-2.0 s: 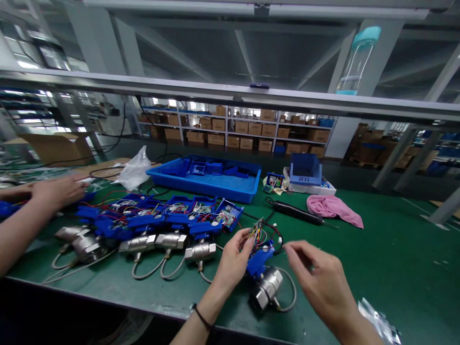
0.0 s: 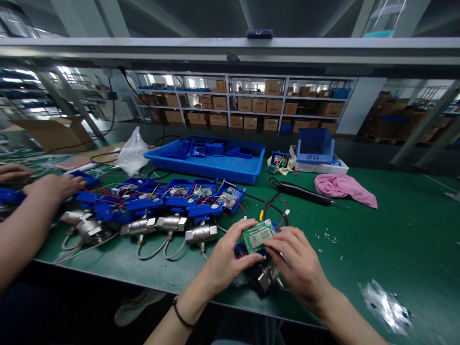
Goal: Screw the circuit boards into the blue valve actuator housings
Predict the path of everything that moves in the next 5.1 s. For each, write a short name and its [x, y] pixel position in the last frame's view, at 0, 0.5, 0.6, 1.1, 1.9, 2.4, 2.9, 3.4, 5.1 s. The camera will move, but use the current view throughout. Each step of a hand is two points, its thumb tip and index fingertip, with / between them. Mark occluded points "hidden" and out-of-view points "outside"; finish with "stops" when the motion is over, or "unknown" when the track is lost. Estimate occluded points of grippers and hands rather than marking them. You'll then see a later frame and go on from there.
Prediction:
blue actuator housing with metal valve: [264, 269] [264, 269] [264, 269] [264, 269] [264, 269] [264, 269] [264, 269] [270, 257] hidden
green circuit board with LCD: [259, 237] [259, 236] [260, 236] [260, 237] [262, 237] [258, 233] [244, 224] [241, 224] hidden
left hand: [262, 255]/[256, 224] [262, 258]/[258, 226] [261, 257]/[258, 225] [260, 256]/[257, 224] [263, 258]/[260, 225] [257, 247]/[254, 222] [240, 232]/[230, 212] [232, 222]/[230, 217] [183, 158]/[179, 156]
right hand: [270, 252]/[265, 246] [269, 253]/[264, 248] [270, 252]/[264, 247] [289, 298]/[288, 308] [272, 257]/[265, 250] [294, 241]/[290, 241] [296, 224]/[293, 218] [273, 250]/[268, 229] unknown

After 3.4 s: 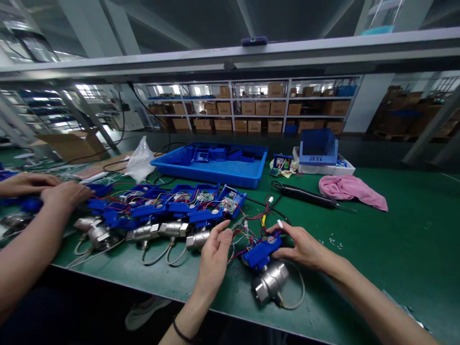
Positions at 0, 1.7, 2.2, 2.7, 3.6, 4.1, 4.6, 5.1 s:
blue actuator housing with metal valve: [266, 265] hidden hidden [278, 262] stops
green circuit board with LCD: [241, 230] hidden hidden [279, 220] [275, 222] stops
blue plastic cover with window: hidden [181, 158] [186, 160] [235, 160] [286, 191] [277, 185] [267, 213] [264, 211]
left hand: [230, 228]/[230, 223] [187, 164]/[183, 162] [187, 162]/[183, 161] [227, 179]/[230, 178] [273, 191]/[283, 186] [267, 176]/[268, 176] [263, 219]/[253, 204] [261, 220]/[248, 198]

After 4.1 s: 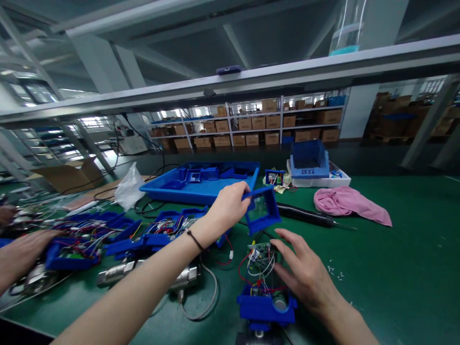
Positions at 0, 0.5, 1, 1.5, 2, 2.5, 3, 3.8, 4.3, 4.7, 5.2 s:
blue plastic cover with window: [261, 210] [253, 241] [248, 241] [238, 245] [228, 235] [237, 242] [251, 242] [263, 246] stops
left hand: [250, 200]/[251, 200] [249, 250]/[240, 230] [246, 252]/[233, 225] [231, 237]/[228, 230] [237, 240]/[225, 229] [232, 238]/[231, 241] [256, 257]/[250, 241] [265, 261]/[263, 247] [260, 256]/[262, 246] [263, 260]/[262, 244] [261, 255]/[263, 245]

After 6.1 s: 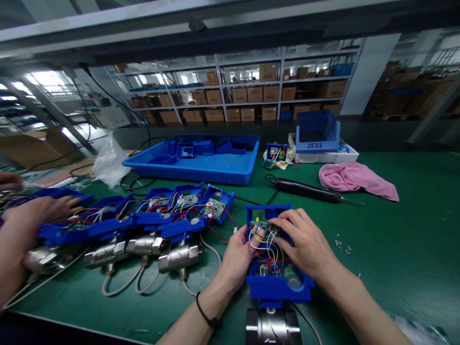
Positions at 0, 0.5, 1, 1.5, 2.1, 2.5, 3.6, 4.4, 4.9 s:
blue plastic cover with window: [267, 223] [267, 224] [264, 225] [264, 226] [265, 226] [263, 227] [271, 228] [273, 233] [272, 228]
black electric screwdriver: [308, 190] [308, 190] [308, 190] [303, 188] [317, 174] [429, 152] [437, 162] [364, 169] [368, 171]
left hand: [267, 230]/[266, 224] [266, 228]/[263, 225] [272, 231]/[265, 231] [266, 232]/[258, 233] [264, 230]/[259, 230] [265, 231]/[259, 229] [264, 239]/[264, 218] [262, 247]/[264, 216] [262, 239]/[267, 222]
right hand: [276, 235]/[269, 222] [276, 236]/[270, 224] [273, 235]/[270, 225] [304, 197]/[297, 190] [311, 181]/[315, 165] [404, 148]/[407, 141] [425, 145]/[440, 141] [372, 145]/[381, 139] [385, 147]/[396, 138]

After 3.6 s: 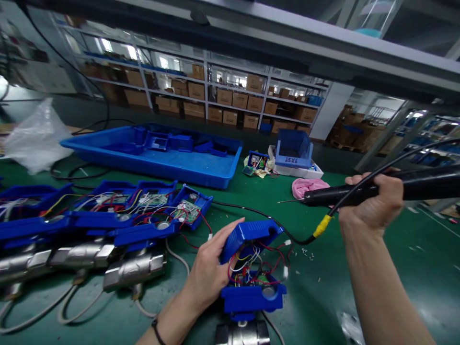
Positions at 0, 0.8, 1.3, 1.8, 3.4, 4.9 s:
blue plastic cover with window: [250, 237] [251, 242] [250, 237] [243, 236] [241, 238] [239, 237]
black electric screwdriver: [381, 190] [340, 190] [342, 191] [332, 216] hidden [371, 217]
left hand: [242, 248]/[244, 226] [238, 256]/[246, 224] [240, 248]/[246, 231] [240, 238]/[241, 239] [238, 241]/[235, 232] [233, 231]/[234, 234]
right hand: [375, 176]/[384, 175] [346, 171]/[353, 168] [354, 174]/[362, 169] [353, 194]/[361, 186] unknown

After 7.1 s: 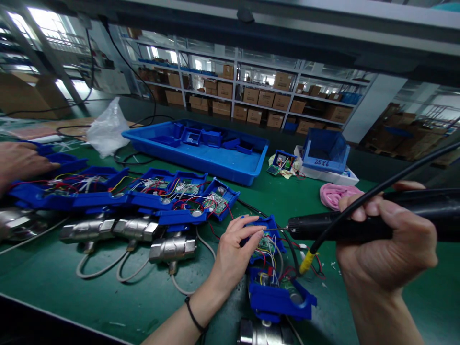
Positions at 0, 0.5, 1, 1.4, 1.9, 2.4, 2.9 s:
black electric screwdriver: [374, 219] [374, 219] [376, 220] [370, 220] [370, 219] [376, 228] [387, 224]
left hand: [260, 232]/[267, 229] [260, 233]/[265, 232] [258, 233]/[262, 235] [260, 234]/[262, 237] [259, 236]/[262, 239] [255, 236]/[255, 217] [253, 235]/[251, 216]
right hand: [386, 210]/[400, 187] [384, 209]/[398, 188] [391, 213]/[405, 191] [380, 206]/[391, 190] [374, 205]/[386, 188] [399, 214]/[419, 193] [356, 214]/[374, 202]

